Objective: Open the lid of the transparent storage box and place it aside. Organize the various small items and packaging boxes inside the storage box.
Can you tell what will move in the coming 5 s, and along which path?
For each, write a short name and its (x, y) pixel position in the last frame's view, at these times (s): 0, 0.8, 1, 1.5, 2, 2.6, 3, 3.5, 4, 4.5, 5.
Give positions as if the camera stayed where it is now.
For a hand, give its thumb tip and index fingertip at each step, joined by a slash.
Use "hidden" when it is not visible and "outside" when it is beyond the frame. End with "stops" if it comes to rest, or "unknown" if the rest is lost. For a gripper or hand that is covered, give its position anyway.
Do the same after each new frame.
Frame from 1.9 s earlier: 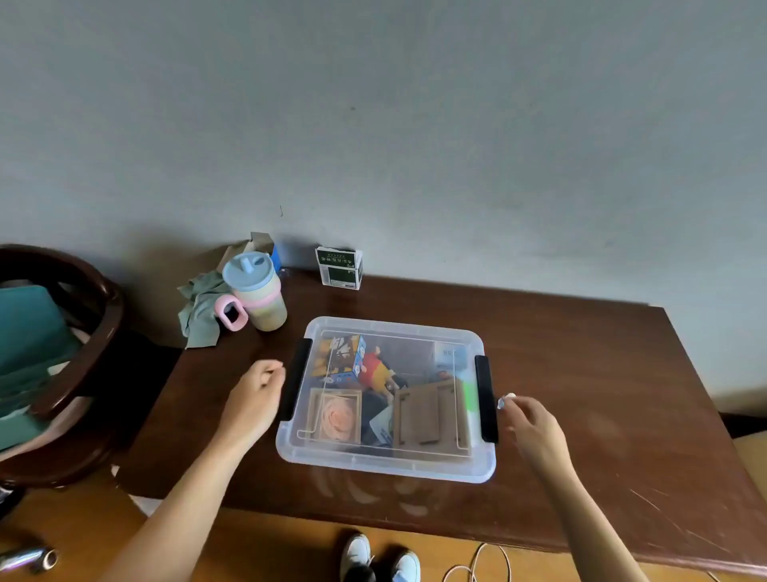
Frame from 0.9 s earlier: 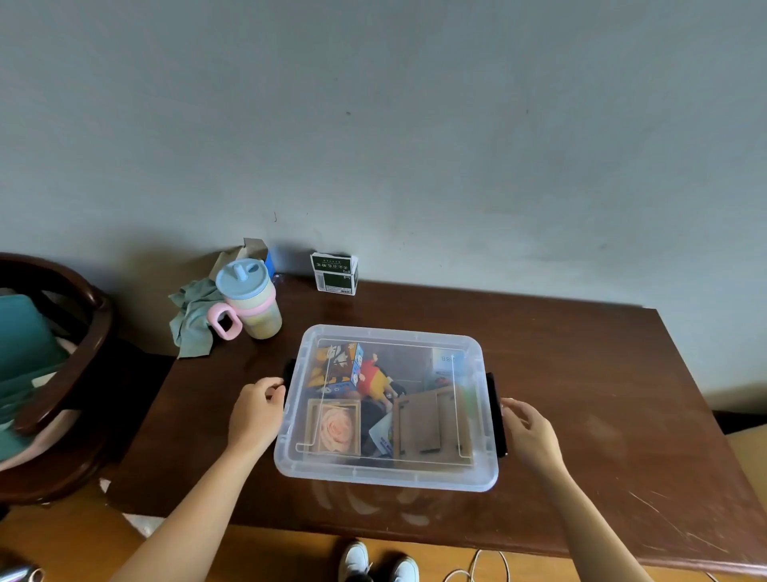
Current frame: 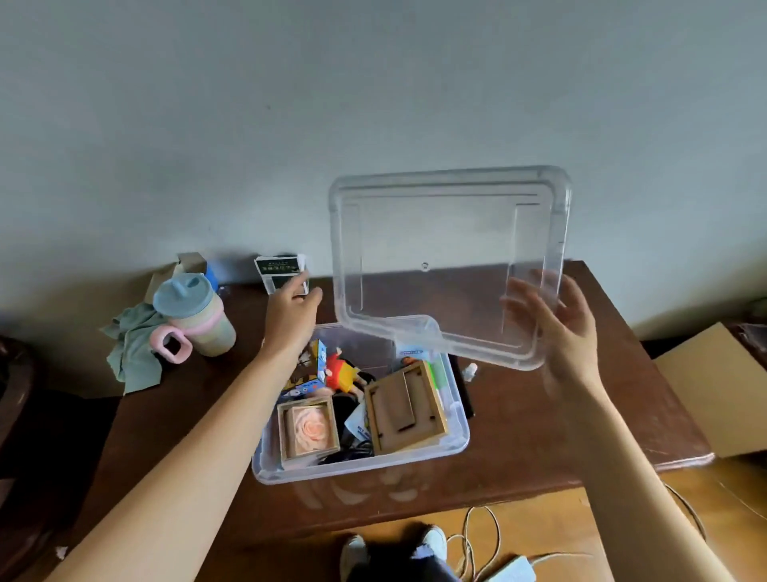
clear plastic lid: (448, 264) (583, 344) (581, 363) (572, 381) stops
small white bottle: (470, 372) (470, 372) (470, 372) (470, 372) (470, 372) (470, 372) (470, 371) (468, 326) (444, 313) (438, 313) (414, 334)
light blue Q88 box: (413, 347) (413, 347) (413, 347) (413, 347) (413, 347) (413, 347) (413, 347) (413, 347) (413, 344) (387, 342) (370, 349)
left hand: (317, 287)/(312, 272) (561, 355)/(550, 336) (553, 378)/(547, 371) (533, 414)/(543, 416) (535, 414)/(521, 414) (428, 332)/(439, 334) (320, 362)/(335, 362) (368, 337)/(378, 332) (413, 356)/(395, 337) (387, 353)/(377, 328) (361, 358)/(365, 321)
right hand: (521, 291)/(529, 273) (633, 375)/(649, 365) (649, 392)/(636, 388) (632, 392)/(631, 394) (630, 407)/(632, 396) (487, 369)/(486, 357) (465, 378)/(465, 370) (466, 323)/(461, 332) (435, 314)/(435, 315) (431, 312)/(429, 315) (410, 335)/(409, 334)

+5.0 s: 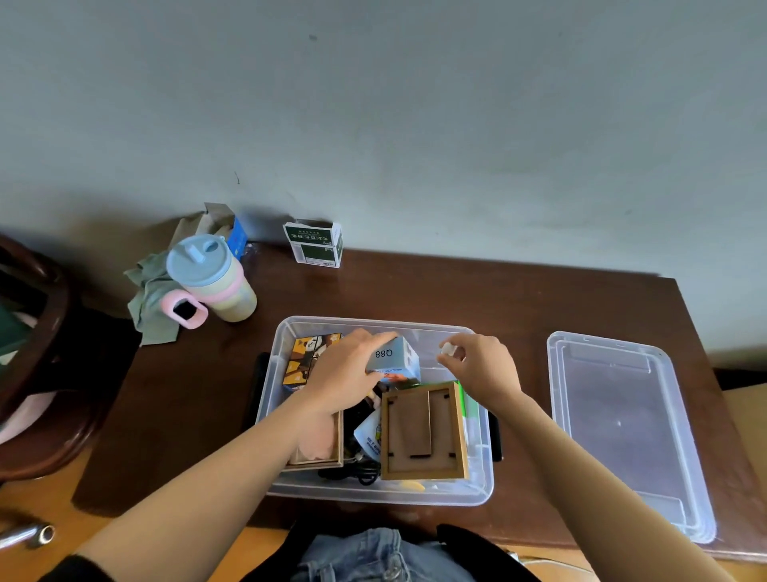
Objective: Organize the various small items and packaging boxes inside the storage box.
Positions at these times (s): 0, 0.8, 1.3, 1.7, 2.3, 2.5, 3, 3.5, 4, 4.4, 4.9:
light blue Q88 box: (393, 359) (384, 354) (386, 355) (380, 351) (379, 347) (379, 346) (363, 364) (368, 428) stops
green and white Belkin package: (464, 402) (464, 402) (464, 402) (464, 402) (464, 402) (464, 402) (464, 402) (464, 402) (464, 402) (455, 428) (433, 383)
left hand: (381, 366)/(393, 324) (369, 360)/(391, 325) (372, 363)/(388, 326) (365, 360)/(381, 322) (369, 357)/(378, 317) (369, 357)/(381, 318) (350, 353)/(351, 332) (348, 391)/(353, 375) (400, 379)/(393, 372) (428, 401)/(414, 399) (416, 389)/(395, 411)
right hand: (443, 350)/(442, 346) (444, 364)/(437, 358) (448, 366)/(442, 360) (417, 381)/(414, 385) (414, 381)/(415, 380) (426, 364)/(425, 367) (430, 369)/(426, 368) (430, 376)/(433, 384) (413, 377)/(426, 388) (439, 403)/(437, 404) (437, 390)/(441, 381)

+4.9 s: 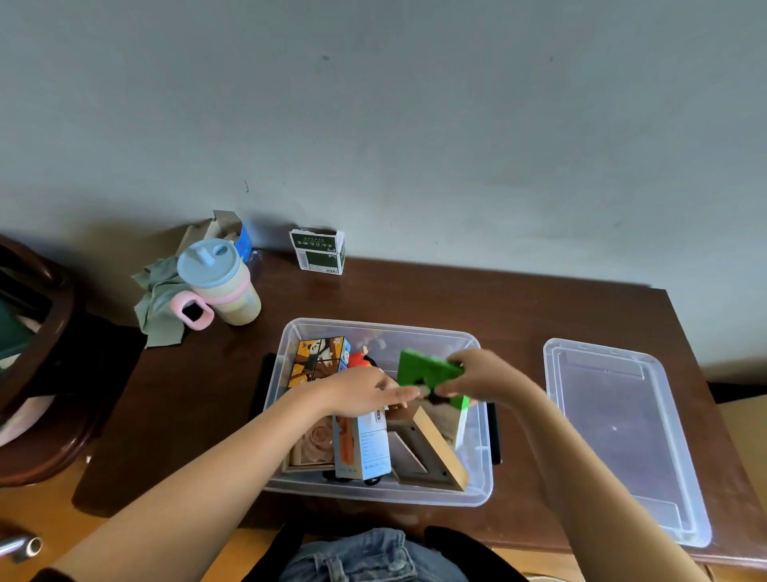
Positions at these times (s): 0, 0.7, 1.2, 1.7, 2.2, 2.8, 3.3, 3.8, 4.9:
light blue Q88 box: (362, 442) (362, 442) (362, 442) (362, 442) (362, 442) (362, 442) (362, 442) (362, 442) (354, 309)
green and white Belkin package: (434, 384) (438, 327) (392, 319) (423, 351) (417, 349) (420, 346) (423, 341) (433, 340) (433, 340)
wooden picture frame: (424, 446) (422, 426) (419, 427) (419, 427) (419, 427) (419, 427) (419, 427) (419, 427) (384, 404)
left hand: (418, 387)/(396, 412) (418, 379)/(417, 362) (376, 331)/(375, 309) (401, 355)/(398, 341) (383, 355)/(390, 336) (398, 340)/(387, 353) (393, 346)/(388, 355) (383, 339)/(376, 354) (330, 296)/(333, 293)
right hand: (438, 391)/(442, 382) (444, 347)/(441, 329) (424, 377)/(429, 358) (440, 369)/(448, 357) (446, 347)/(445, 339) (462, 360)/(453, 359) (465, 360)/(446, 358) (445, 354)/(437, 351) (405, 378)/(398, 371)

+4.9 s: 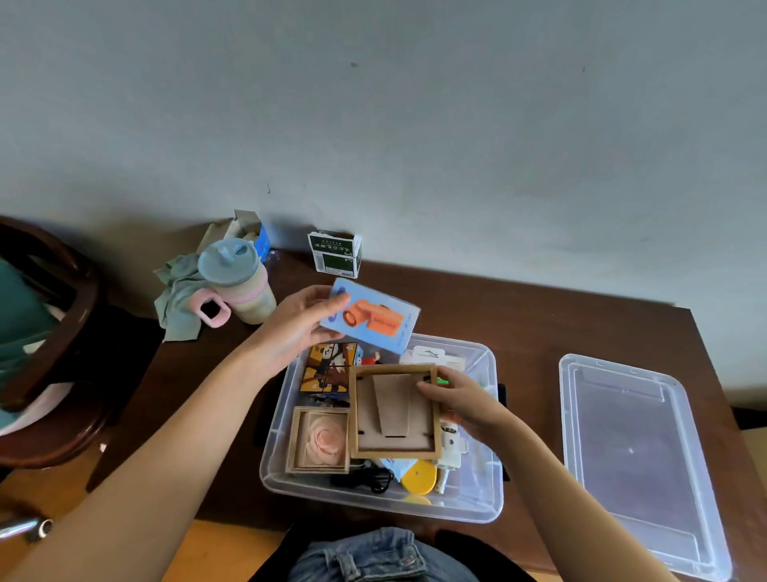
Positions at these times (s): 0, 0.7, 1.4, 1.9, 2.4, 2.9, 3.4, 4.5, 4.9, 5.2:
light blue Q88 box: (370, 316) (421, 369) (391, 346) (409, 366) (430, 371) (437, 386) (432, 395) (427, 394) (424, 395) (417, 389)
wooden picture frame: (394, 412) (390, 429) (397, 433) (398, 448) (395, 455) (395, 458) (396, 460) (396, 453) stops
left hand: (347, 301)/(350, 298) (414, 376)/(415, 340) (370, 358)/(364, 319) (399, 372)/(400, 332) (423, 367)/(430, 331) (432, 388)/(441, 351) (424, 413)/(435, 376) (400, 404)/(394, 380) (397, 401)/(391, 397) (412, 392)/(390, 394)
right hand: (417, 387)/(410, 379) (428, 448)/(433, 464) (404, 374)/(404, 392) (408, 403)/(402, 386) (418, 408)/(414, 407) (421, 411)/(417, 419) (417, 410)/(409, 416) (417, 405)/(420, 406) (426, 385)/(423, 394) (418, 381)/(413, 392)

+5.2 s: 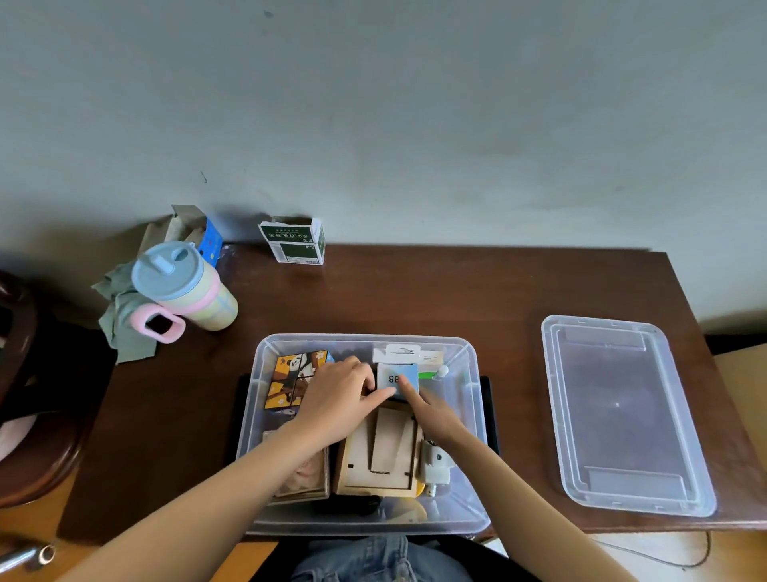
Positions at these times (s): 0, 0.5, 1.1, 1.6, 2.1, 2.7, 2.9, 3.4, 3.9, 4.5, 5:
wooden picture frame: (379, 450) (379, 450) (379, 450) (379, 450) (379, 450) (380, 450) (381, 448) (318, 447) (300, 466) (307, 471) (307, 471)
white plug adapter: (436, 463) (436, 463) (436, 463) (436, 463) (436, 463) (436, 463) (436, 463) (436, 463) (418, 469) (399, 468) (382, 468)
light blue tissue pack: hidden hidden hidden hidden hidden hidden hidden (390, 446) (390, 446) (388, 479) (392, 461)
left hand: (392, 385)/(370, 389) (398, 371)/(364, 382) (392, 369)/(363, 385) (395, 371)/(365, 386) (397, 373)/(369, 382) (380, 418)/(364, 396) (379, 414)/(380, 402) (303, 396)/(322, 383) (278, 402)/(309, 385) (391, 440)/(397, 430) (388, 443)/(390, 439)
right hand: (398, 372)/(395, 380) (430, 394)/(427, 387) (434, 393)/(423, 386) (428, 416)/(414, 400) (424, 416)/(416, 379) (434, 428)/(427, 416) (434, 420)/(425, 398) (428, 436)/(414, 418) (411, 426)/(419, 438) (408, 452)/(406, 446) (439, 436)/(426, 416)

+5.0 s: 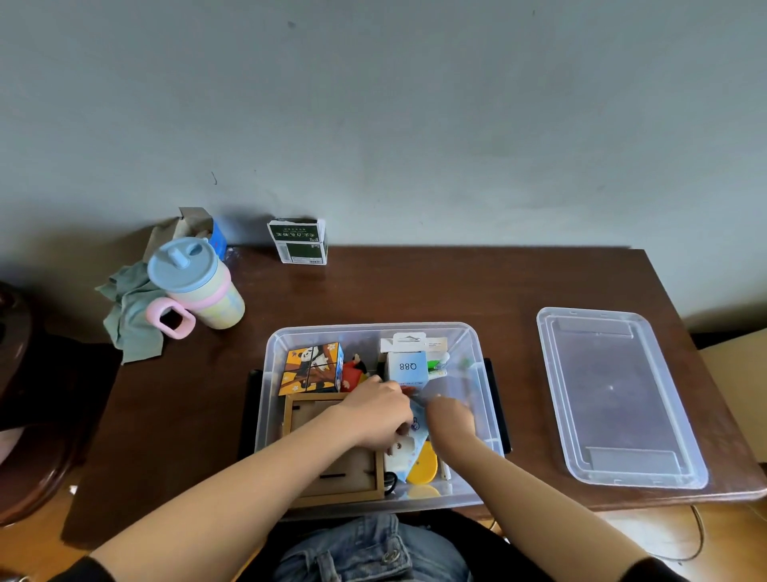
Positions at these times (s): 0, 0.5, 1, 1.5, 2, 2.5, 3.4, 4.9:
white plug adapter: (398, 449) (399, 448) (399, 447) (397, 459) (396, 462) (394, 462) (386, 462) (386, 462)
left hand: (401, 426)/(402, 424) (401, 420)/(406, 420) (399, 421)/(404, 418) (403, 420)/(407, 409) (413, 424)/(410, 405) (414, 429)/(409, 418) (381, 411)/(395, 414) (388, 420)/(400, 429)
right hand: (448, 423)/(433, 405) (437, 408)/(430, 388) (443, 429)/(438, 409) (446, 428)/(439, 423) (438, 407)/(429, 397) (439, 420)/(429, 412) (432, 412)/(426, 411) (436, 412)/(432, 407)

